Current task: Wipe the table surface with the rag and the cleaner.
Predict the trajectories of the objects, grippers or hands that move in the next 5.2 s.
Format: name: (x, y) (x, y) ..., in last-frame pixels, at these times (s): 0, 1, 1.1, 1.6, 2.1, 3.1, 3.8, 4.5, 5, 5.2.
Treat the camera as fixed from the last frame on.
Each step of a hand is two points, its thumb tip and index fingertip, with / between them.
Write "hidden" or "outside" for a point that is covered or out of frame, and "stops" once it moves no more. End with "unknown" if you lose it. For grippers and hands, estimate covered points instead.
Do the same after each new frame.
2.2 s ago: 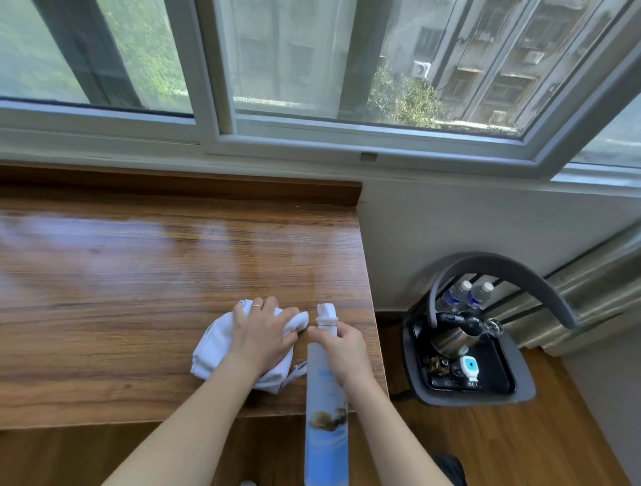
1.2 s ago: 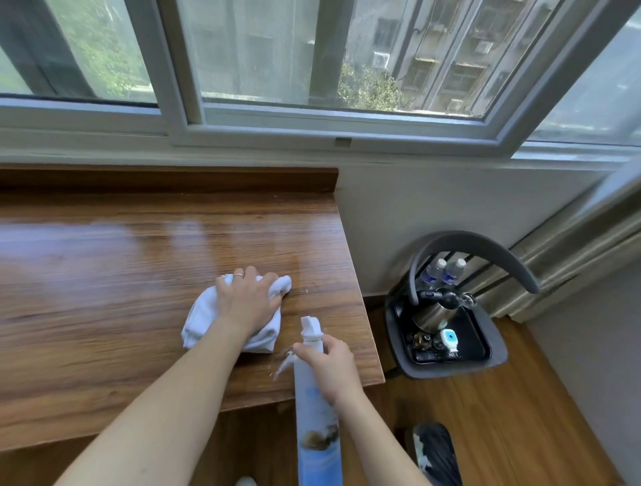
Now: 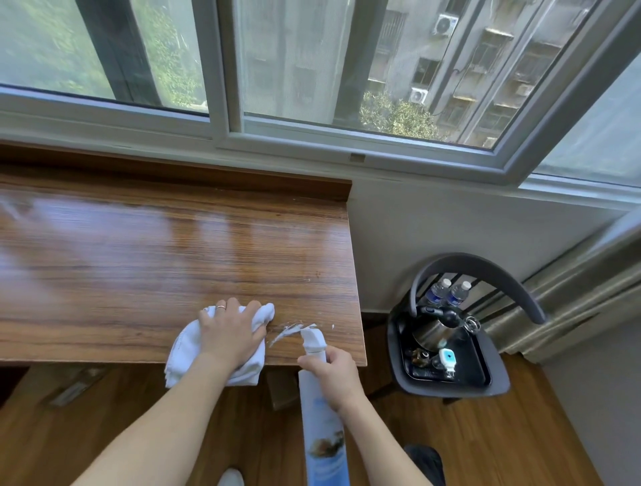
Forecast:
white cleaning rag: (216, 348) (265, 321) (266, 322) (262, 363) (265, 322) (254, 349) (254, 323) (269, 322) (265, 315) (263, 336)
blue and white spray bottle: (322, 426) (342, 408) (345, 409) (341, 404) (348, 401) (345, 399) (352, 411) (352, 391) (370, 415) (367, 416)
left hand: (253, 332)/(245, 318) (304, 304)/(287, 295) (305, 306)/(287, 298) (302, 335)/(287, 333) (305, 298)/(287, 298) (296, 321)/(277, 321) (293, 300)/(273, 303) (306, 296)/(288, 300) (301, 298)/(286, 297) (302, 314)/(283, 317)
right hand: (297, 355)/(299, 365) (323, 344)/(330, 353) (326, 343)/(331, 353) (317, 339)/(315, 348) (331, 342)/(334, 351) (321, 338)/(325, 348) (326, 347)/(331, 357) (327, 334)/(334, 343) (340, 357)/(346, 366) (337, 354)/(335, 362)

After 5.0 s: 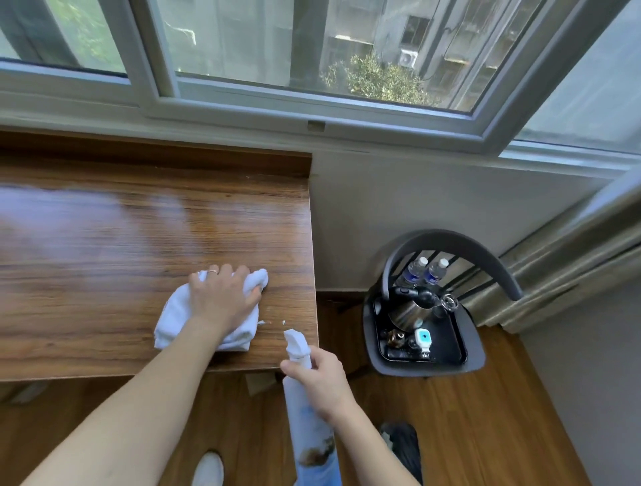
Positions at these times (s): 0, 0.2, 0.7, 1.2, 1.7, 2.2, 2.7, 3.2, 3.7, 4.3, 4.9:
white cleaning rag: (207, 313) (201, 338) (201, 351) (236, 327) (240, 310) (234, 368) (236, 300) (237, 327) (243, 349) (250, 294) (242, 378)
blue and white spray bottle: (311, 429) (306, 431) (314, 431) (320, 408) (331, 413) (325, 411) (337, 405) (344, 421) (334, 404) (348, 415) (353, 404)
left hand: (250, 291)/(233, 291) (247, 310)/(226, 314) (248, 317)/(227, 322) (281, 296)/(261, 298) (282, 285)/(262, 288) (280, 330)/(260, 332) (278, 273)/(256, 274) (275, 303)/(259, 300) (286, 315)/(266, 313) (287, 274)/(268, 269) (285, 342)/(262, 345)
right hand: (281, 362)/(287, 373) (274, 361)/(275, 369) (284, 363)/(296, 377) (293, 346)/(305, 355) (305, 349)/(315, 359) (298, 346)/(304, 356) (313, 343)/(319, 351) (315, 356)/(319, 361) (308, 343)/(318, 353) (320, 354)/(323, 360) (320, 343)/(323, 346)

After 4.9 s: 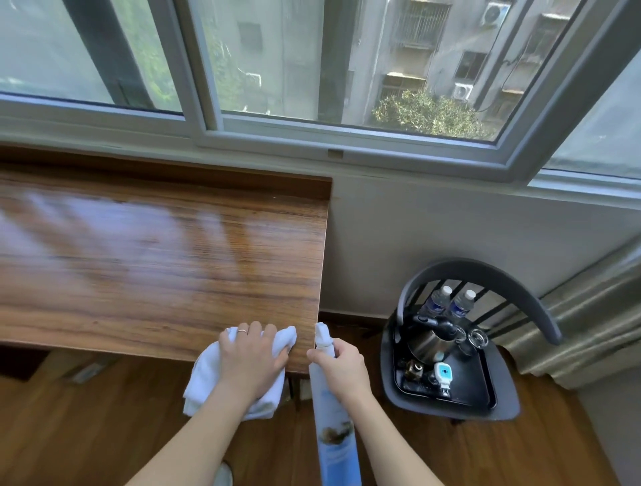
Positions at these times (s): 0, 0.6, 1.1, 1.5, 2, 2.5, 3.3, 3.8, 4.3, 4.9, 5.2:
white cleaning rag: (237, 374) (242, 323) (245, 299) (246, 300) (254, 293) (275, 255) (279, 270) (286, 230) (284, 239) (285, 221) (286, 220)
blue and white spray bottle: (333, 413) (338, 396) (327, 356) (321, 332) (330, 308) (343, 293) (340, 284) (345, 268) (342, 267) (343, 256) (347, 251)
left hand: (280, 346)/(261, 347) (282, 297)/(262, 299) (284, 275)/(266, 278) (284, 276)/(267, 279) (292, 266)/(277, 269) (303, 241)/(290, 234) (315, 243)/(299, 247) (313, 212)/(301, 212) (313, 220)/(300, 223) (312, 206)/(301, 207) (313, 205)/(303, 209)
right hand: (309, 349)/(312, 353) (315, 337)/(321, 344) (308, 304)/(317, 314) (308, 285)/(317, 295) (312, 266)/(321, 274) (324, 256)/(327, 259) (322, 246)/(332, 250) (327, 235)/(331, 240) (324, 233)/(330, 240) (325, 224)/(329, 230) (328, 220)/(331, 223)

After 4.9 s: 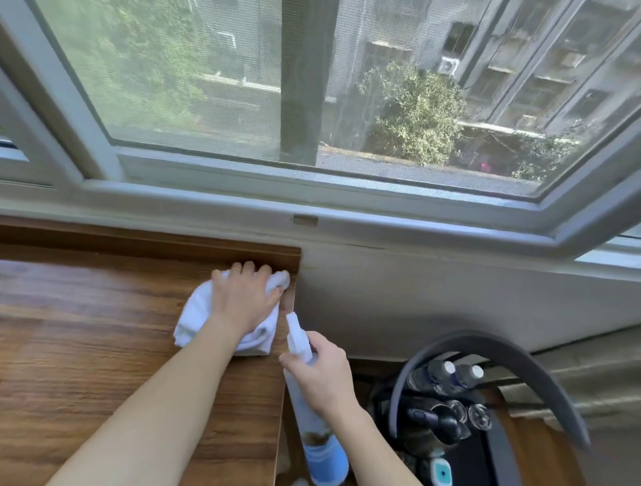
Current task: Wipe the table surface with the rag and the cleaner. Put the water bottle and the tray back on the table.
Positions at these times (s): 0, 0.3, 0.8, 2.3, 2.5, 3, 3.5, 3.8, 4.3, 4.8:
white cleaning rag: (228, 314) (229, 313) (230, 341) (221, 338) (221, 338) (221, 338) (221, 338) (231, 339) (231, 337) (234, 305)
blue and white spray bottle: (312, 411) (319, 403) (313, 402) (138, 249) (144, 241) (151, 238) stops
left hand: (270, 290)/(254, 290) (271, 291)/(256, 295) (281, 313)/(263, 290) (150, 290)/(148, 264) (157, 279)/(153, 255) (163, 278)/(154, 256) (174, 306)/(169, 295) (216, 296)/(225, 270) (220, 292)/(219, 291) (217, 280)/(220, 262)
right hand: (284, 356)/(291, 356) (290, 348)/(296, 348) (276, 340)/(290, 344) (78, 204)/(120, 204) (74, 196)/(126, 191) (97, 214)/(136, 183) (214, 299)/(242, 272) (263, 302)/(279, 284) (259, 301)/(270, 293) (268, 284)/(276, 260)

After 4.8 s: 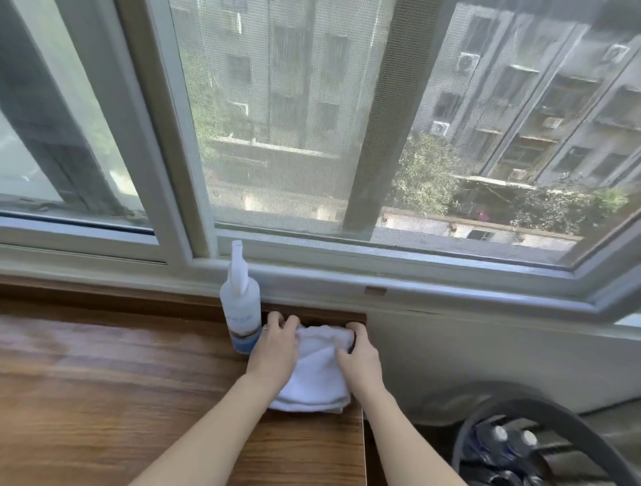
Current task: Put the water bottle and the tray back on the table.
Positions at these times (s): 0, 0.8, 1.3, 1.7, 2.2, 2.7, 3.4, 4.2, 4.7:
white cleaning rag: (311, 370) (309, 379) (311, 385) (309, 385) (308, 385) (310, 385) (316, 388) stops
left hand: (295, 345)/(297, 328) (305, 371)/(295, 332) (304, 377)/(292, 340) (316, 395)/(294, 340) (313, 430)/(295, 343) (311, 428)/(299, 348) (370, 469)/(369, 422) outside outside/(530, 476)
right hand: (342, 349)/(346, 325) (333, 354)/(345, 326) (337, 362)/(355, 339) (318, 384)/(336, 357) (307, 394)/(335, 347) (311, 395)/(340, 353) (420, 475)/(444, 447) outside outside

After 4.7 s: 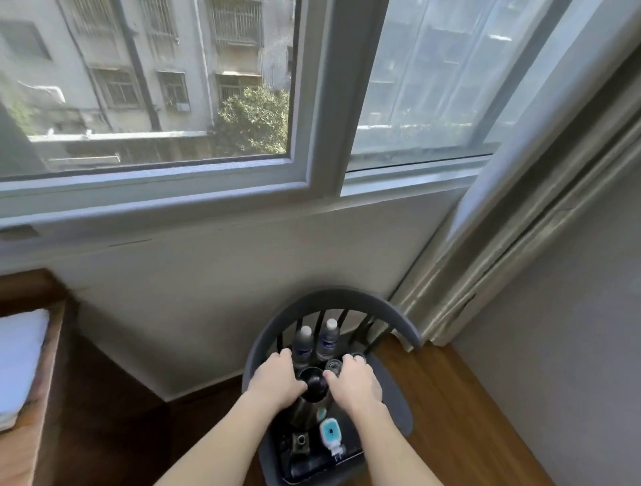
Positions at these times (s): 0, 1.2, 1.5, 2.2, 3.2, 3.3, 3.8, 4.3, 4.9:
clear water bottle with white cap: (302, 348) (307, 344) (309, 336) (277, 315) outside outside hidden hidden hidden
clear water bottle with white cap: (327, 341) (326, 336) (328, 327) (303, 298) outside outside hidden hidden hidden
left hand: (307, 381)/(291, 356) (312, 347)/(305, 334) (314, 340)/(306, 330) (285, 309)/(271, 299) outside outside unknown
right hand: (327, 368)/(342, 363) (320, 339)/(329, 330) (322, 329)/(331, 324) (292, 294)/(311, 289) outside outside unknown

